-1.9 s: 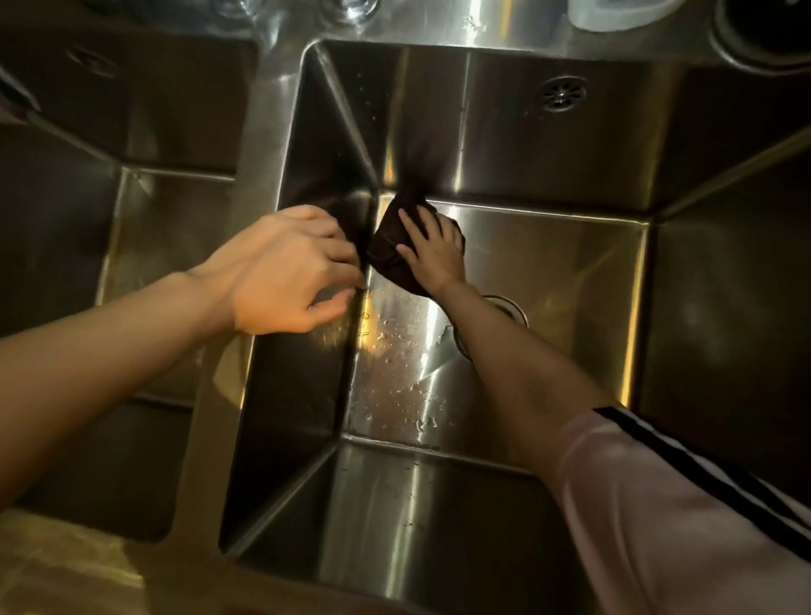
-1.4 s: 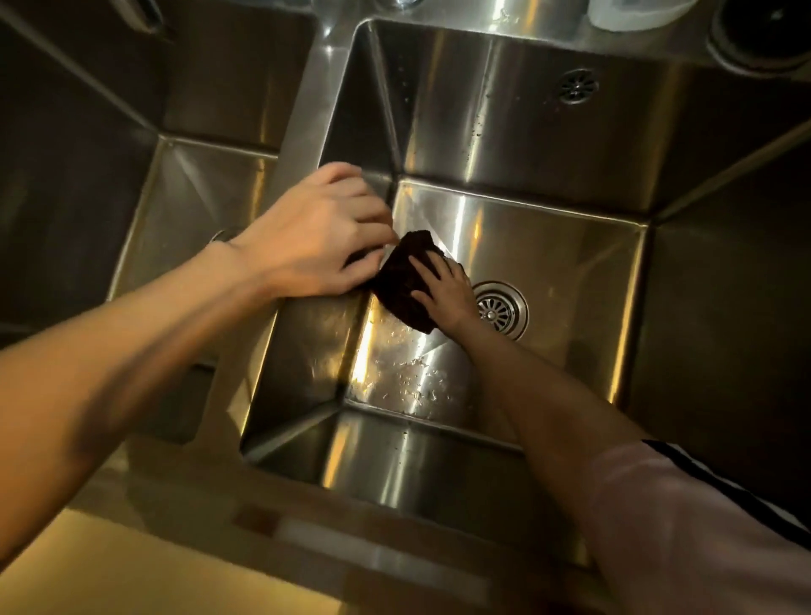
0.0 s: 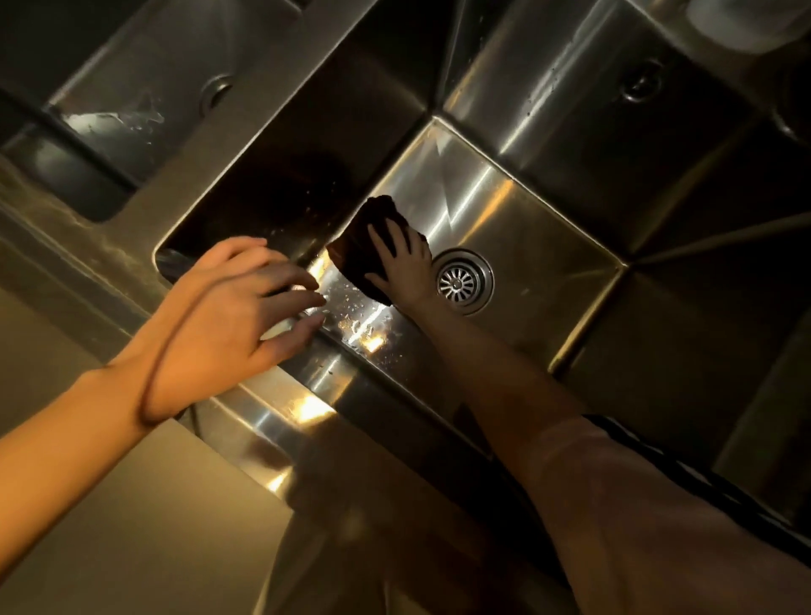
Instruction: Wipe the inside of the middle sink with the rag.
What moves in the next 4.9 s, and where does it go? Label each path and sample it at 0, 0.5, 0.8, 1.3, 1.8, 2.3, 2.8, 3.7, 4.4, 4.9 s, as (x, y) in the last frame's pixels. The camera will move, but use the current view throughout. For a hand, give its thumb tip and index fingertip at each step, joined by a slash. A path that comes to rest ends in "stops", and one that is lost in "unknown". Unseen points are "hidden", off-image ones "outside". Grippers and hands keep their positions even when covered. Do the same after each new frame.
dark brown rag: (370, 247) (363, 237) (363, 264) (351, 268) (347, 266) (341, 269) (350, 270) (357, 236) (368, 218) (341, 263)
left hand: (320, 311)/(318, 299) (326, 308)/(314, 300) (320, 305)/(310, 297) (311, 296)/(306, 296) (302, 287)/(300, 291) (301, 286)/(300, 292) stops
right hand: (371, 274)/(377, 229) (365, 258)/(372, 202) (360, 293)/(368, 252) (346, 294)/(353, 259) (341, 276)/(370, 240) (339, 296)/(352, 257) (353, 342)/(342, 282) (387, 238)/(387, 222) (382, 246)/(379, 203) (354, 300)/(349, 265)

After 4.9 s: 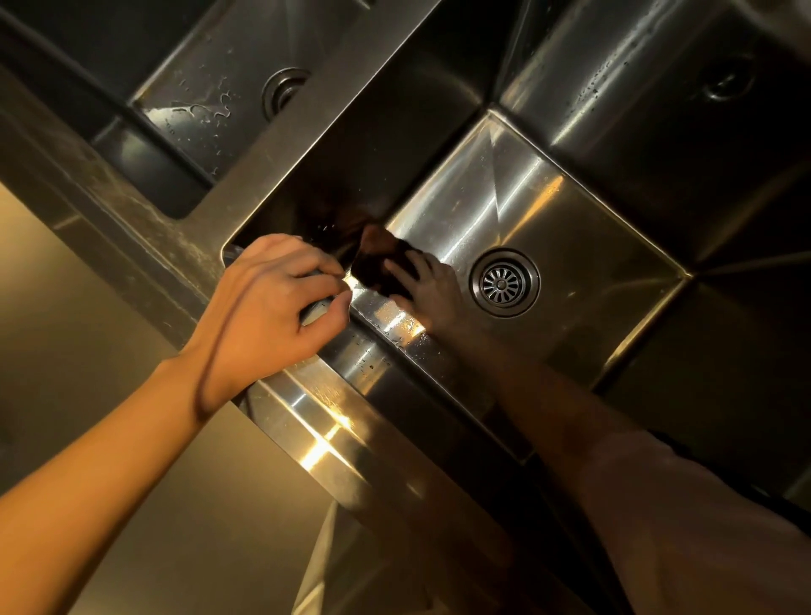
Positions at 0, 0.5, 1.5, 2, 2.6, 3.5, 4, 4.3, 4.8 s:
dark brown rag: (387, 260) (379, 268) (388, 309) (394, 309) (432, 291) (369, 285) (428, 225) (367, 281) (377, 267)
left hand: (348, 284)/(343, 292) (346, 280)/(343, 293) (355, 292)/(352, 295) (348, 285)/(346, 289) (353, 292)/(350, 290) (346, 283)/(344, 287) (348, 291)/(345, 294) (360, 310)/(362, 305) (358, 307)/(354, 306)
right hand: (396, 297)/(394, 262) (389, 302)/(386, 269) (404, 345)/(394, 312) (409, 335)/(397, 303) (443, 332)/(439, 295) (379, 317)/(377, 285) (427, 249)/(439, 218) (380, 316)/(383, 278) (383, 300)/(384, 266)

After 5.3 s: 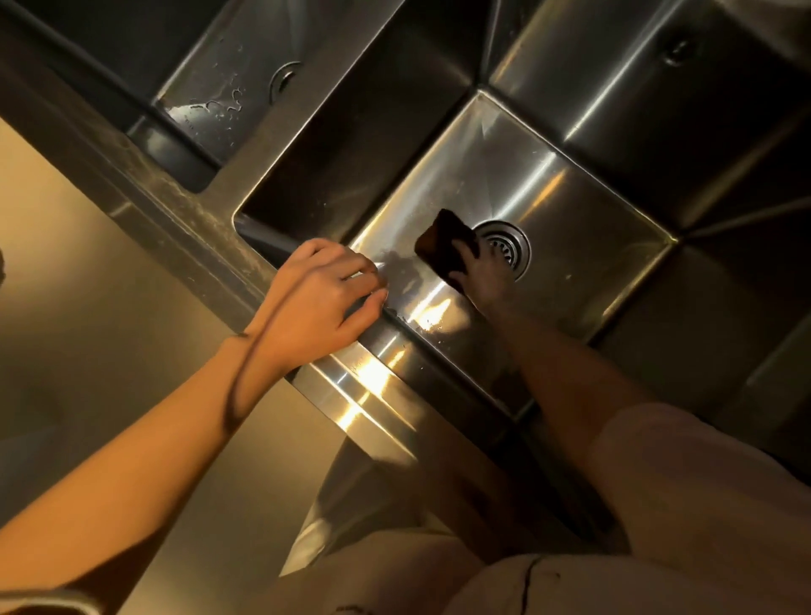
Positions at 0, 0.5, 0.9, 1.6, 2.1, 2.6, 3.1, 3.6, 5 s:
dark brown rag: (446, 246) (418, 306) (454, 280) (489, 272) (446, 321) (448, 333) (501, 297) (517, 288) (474, 119)
left hand: (383, 285)/(382, 284) (391, 289)/(389, 290) (393, 298)/(390, 294) (404, 314)/(394, 308) (404, 312)/(394, 306) (406, 316)/(397, 311) (435, 284)/(436, 272) (393, 197)/(407, 194) (425, 124)/(425, 131)
right hand: (454, 275)/(460, 241) (434, 327)/(428, 294) (459, 309)/(466, 276) (492, 300)/(503, 270) (460, 346)/(456, 315) (457, 365)/(458, 335) (493, 320)/(512, 297) (493, 295)/(522, 295) (454, 139)/(478, 128)

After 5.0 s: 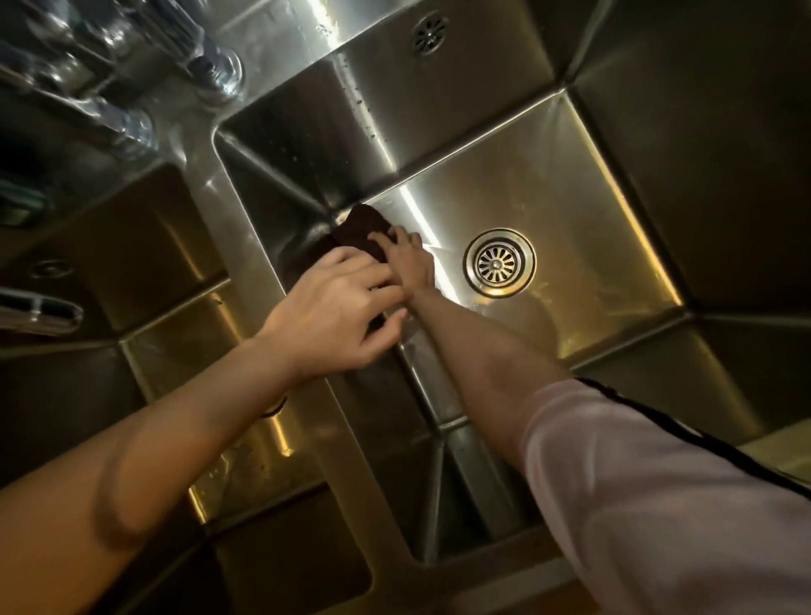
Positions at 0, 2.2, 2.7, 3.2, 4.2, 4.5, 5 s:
dark brown rag: (365, 233) (568, 197) (534, 125) (535, 95) (537, 101) (527, 117) (538, 29)
left hand: (403, 306)/(395, 302) (402, 301)/(403, 290) (404, 293)/(408, 272) (403, 296)/(410, 265) (406, 300)/(419, 251) stops
right hand: (375, 259)/(373, 232) (544, 211)/(584, 202) (527, 122)/(564, 108) (535, 76)/(569, 56) (524, 103)/(557, 82) (517, 115)/(545, 98) (520, 21)/outside

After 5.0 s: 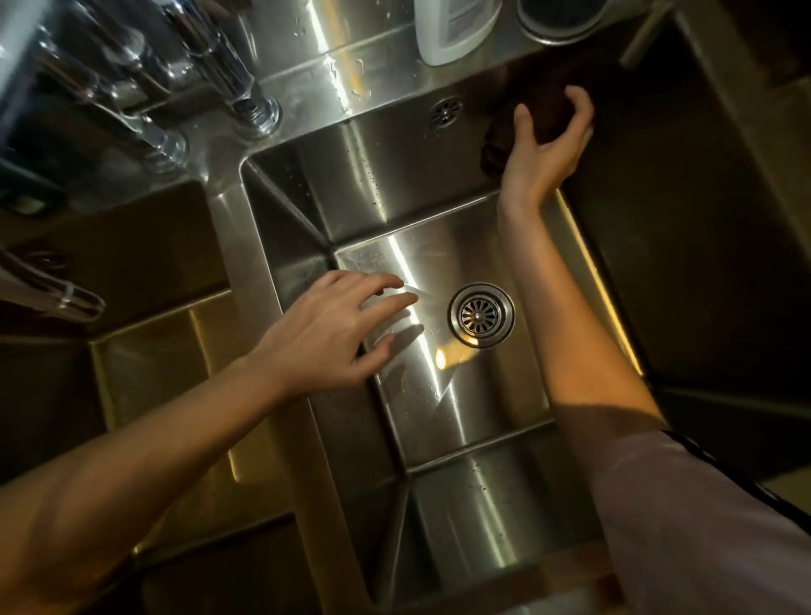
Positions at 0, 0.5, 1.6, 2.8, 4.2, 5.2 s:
dark brown rag: (532, 127) (507, 168) (476, 131) (433, 141) (397, 211) (366, 198)
left hand: (396, 334)/(406, 294) (393, 336)/(404, 300) (393, 343)/(407, 305) (390, 340)/(403, 307) (386, 333)/(394, 316) (384, 330)/(393, 313)
right hand: (518, 118)/(561, 99) (489, 172)/(520, 161) (451, 150)/(491, 135) (403, 166)/(432, 148) (376, 228)/(393, 215) (345, 220)/(364, 205)

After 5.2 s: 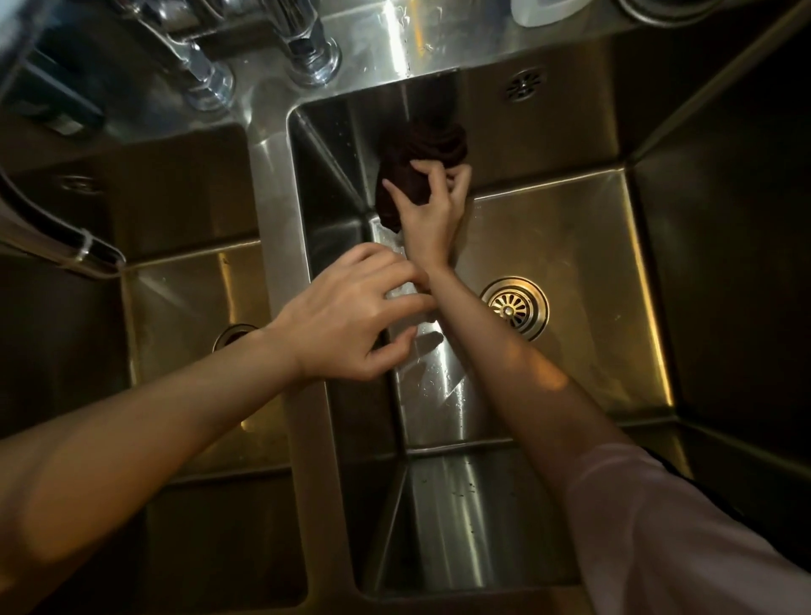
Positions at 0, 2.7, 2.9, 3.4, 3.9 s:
dark brown rag: (418, 167) (383, 214) (379, 205) (361, 168) (417, 201)
right hand: (392, 189)/(414, 175) (383, 247)/(384, 223) (374, 234)/(375, 209) (360, 207)/(363, 175) (412, 213)/(420, 192)

